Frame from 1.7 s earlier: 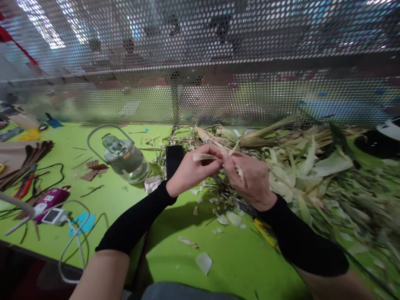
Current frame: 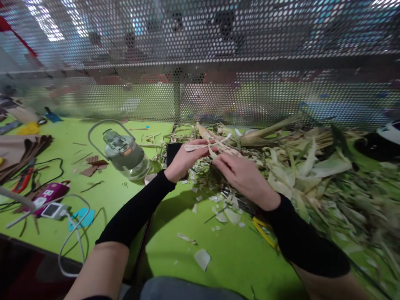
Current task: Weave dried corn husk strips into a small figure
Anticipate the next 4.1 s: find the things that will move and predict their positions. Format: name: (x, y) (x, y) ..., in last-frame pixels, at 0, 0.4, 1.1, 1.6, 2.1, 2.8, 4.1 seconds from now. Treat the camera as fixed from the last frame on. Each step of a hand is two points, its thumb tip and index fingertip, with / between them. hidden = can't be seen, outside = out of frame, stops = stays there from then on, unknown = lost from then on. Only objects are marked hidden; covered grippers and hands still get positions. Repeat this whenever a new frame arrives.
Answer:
knotted corn husk strip figure: (211, 146) (214, 151) (214, 149) (216, 150) (217, 154) (212, 156) (230, 173)
left hand: (214, 149)/(213, 144) (216, 151)/(215, 149) (218, 151)/(214, 148) (221, 155)/(216, 152) (215, 161)/(216, 160) (216, 162)/(217, 162) (228, 179)/(226, 192)
right hand: (213, 159)/(219, 169) (219, 154)/(217, 153) (217, 157)/(215, 160) (219, 150)/(223, 145) (216, 154)/(218, 158) (217, 158)/(211, 158) (232, 175)/(229, 171)

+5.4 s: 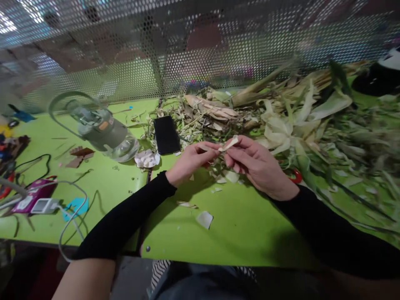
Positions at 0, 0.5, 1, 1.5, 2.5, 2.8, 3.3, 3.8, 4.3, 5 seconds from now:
knotted corn husk strip figure: (223, 148) (226, 155) (223, 156) (224, 154) (227, 155) (228, 155) (226, 157) (223, 151) (224, 152) (231, 156)
left hand: (221, 151)/(220, 153) (240, 161)/(222, 166) (227, 155)/(220, 162) (227, 152)/(222, 160) (231, 160)/(220, 152) (235, 161)/(222, 153) (235, 159)/(223, 155) (223, 155)/(219, 152) (224, 153)/(221, 151) (230, 154)/(224, 155)
right hand: (223, 146)/(226, 150) (225, 147)/(229, 147) (226, 157)/(222, 156) (232, 154)/(231, 160) (233, 153)/(231, 160) (235, 152)/(230, 156) (230, 154)/(222, 158) (231, 151)/(218, 146) (229, 151)/(223, 151) (236, 141)/(230, 137)

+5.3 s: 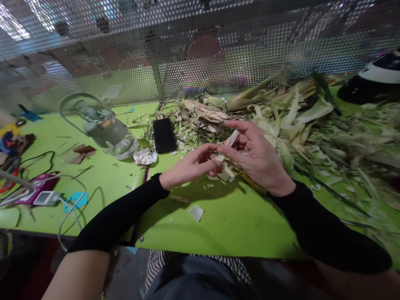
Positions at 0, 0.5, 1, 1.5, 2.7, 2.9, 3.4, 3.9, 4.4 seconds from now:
knotted corn husk strip figure: (223, 155) (210, 144) (216, 145) (216, 143) (215, 144) (217, 146) (216, 151) (216, 153) (220, 159)
left hand: (225, 161)/(224, 154) (218, 144)/(209, 144) (221, 142)/(215, 149) (213, 138)/(209, 147) (213, 144)/(210, 149) (215, 144)/(212, 150) (226, 151)/(217, 153) (217, 155)/(217, 155) (219, 166)/(225, 162)
right hand: (218, 147)/(220, 123) (212, 150)/(221, 161) (215, 140)/(220, 148) (225, 139)/(223, 143) (216, 145)/(218, 146) (220, 141)/(220, 143) (219, 142)/(219, 144) (219, 140)/(222, 138) (217, 142)/(219, 151)

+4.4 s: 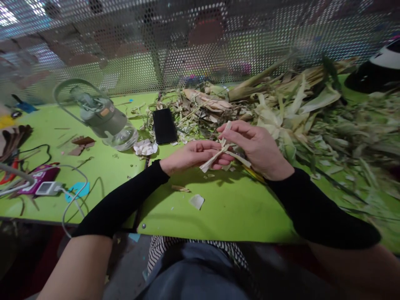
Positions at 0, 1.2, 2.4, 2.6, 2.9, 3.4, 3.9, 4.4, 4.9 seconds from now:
knotted corn husk strip figure: (223, 149) (213, 136) (209, 139) (208, 141) (210, 138) (217, 139) (219, 132) (221, 127) (207, 129)
left hand: (221, 156)/(228, 153) (211, 138)/(213, 140) (207, 142)/(206, 146) (208, 139)/(207, 143) (207, 140)/(210, 136) (213, 139)/(206, 134) (218, 137)/(212, 134) (221, 127)/(219, 133) (208, 126)/(204, 131)
right hand: (220, 132)/(222, 141) (212, 143)/(226, 157) (212, 137)/(220, 150) (213, 135)/(223, 147) (216, 130)/(216, 140) (219, 143)/(218, 141) (218, 135)/(221, 134) (221, 128)/(224, 128) (213, 142)/(206, 137)

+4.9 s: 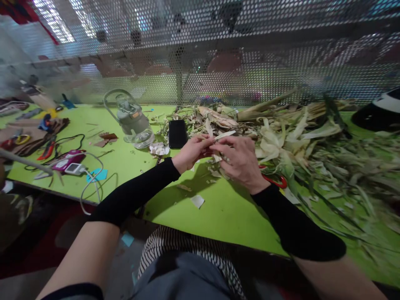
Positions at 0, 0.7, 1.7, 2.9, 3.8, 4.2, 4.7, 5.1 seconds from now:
knotted corn husk strip figure: (214, 140) (211, 149) (211, 150) (215, 151) (214, 152) (214, 158) stops
left hand: (216, 138)/(211, 141) (213, 150)/(212, 150) (211, 150)/(208, 148) (214, 152)/(214, 153) (217, 154)/(216, 158) (215, 163)/(219, 164) stops
right hand: (218, 151)/(213, 147) (214, 152)/(214, 153) (212, 154)/(212, 157) (216, 149)/(219, 148) (215, 152)/(216, 147) (212, 153)/(212, 149) stops

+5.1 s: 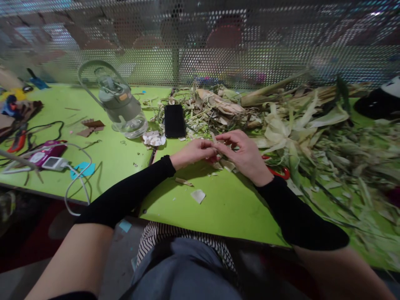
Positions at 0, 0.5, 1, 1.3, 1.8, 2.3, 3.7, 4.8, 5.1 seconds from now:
knotted corn husk strip figure: (217, 148) (210, 151) (209, 160) (209, 162) (211, 160) (219, 156) (218, 151) (220, 149) (216, 149)
left hand: (218, 152)/(221, 154) (220, 158)/(219, 157) (223, 171)/(217, 166) (224, 172)/(217, 165) (223, 168)/(218, 164) (219, 161)/(218, 161) (219, 158)/(220, 156) (218, 153)/(219, 150) (218, 153)/(220, 152)
right hand: (215, 143)/(214, 141) (212, 150)/(209, 152) (210, 161)/(211, 161) (210, 163)/(214, 165) (210, 159)/(213, 160) (222, 155)/(222, 159) (222, 154)/(219, 156) (222, 149)/(219, 149) (221, 148)/(219, 151)

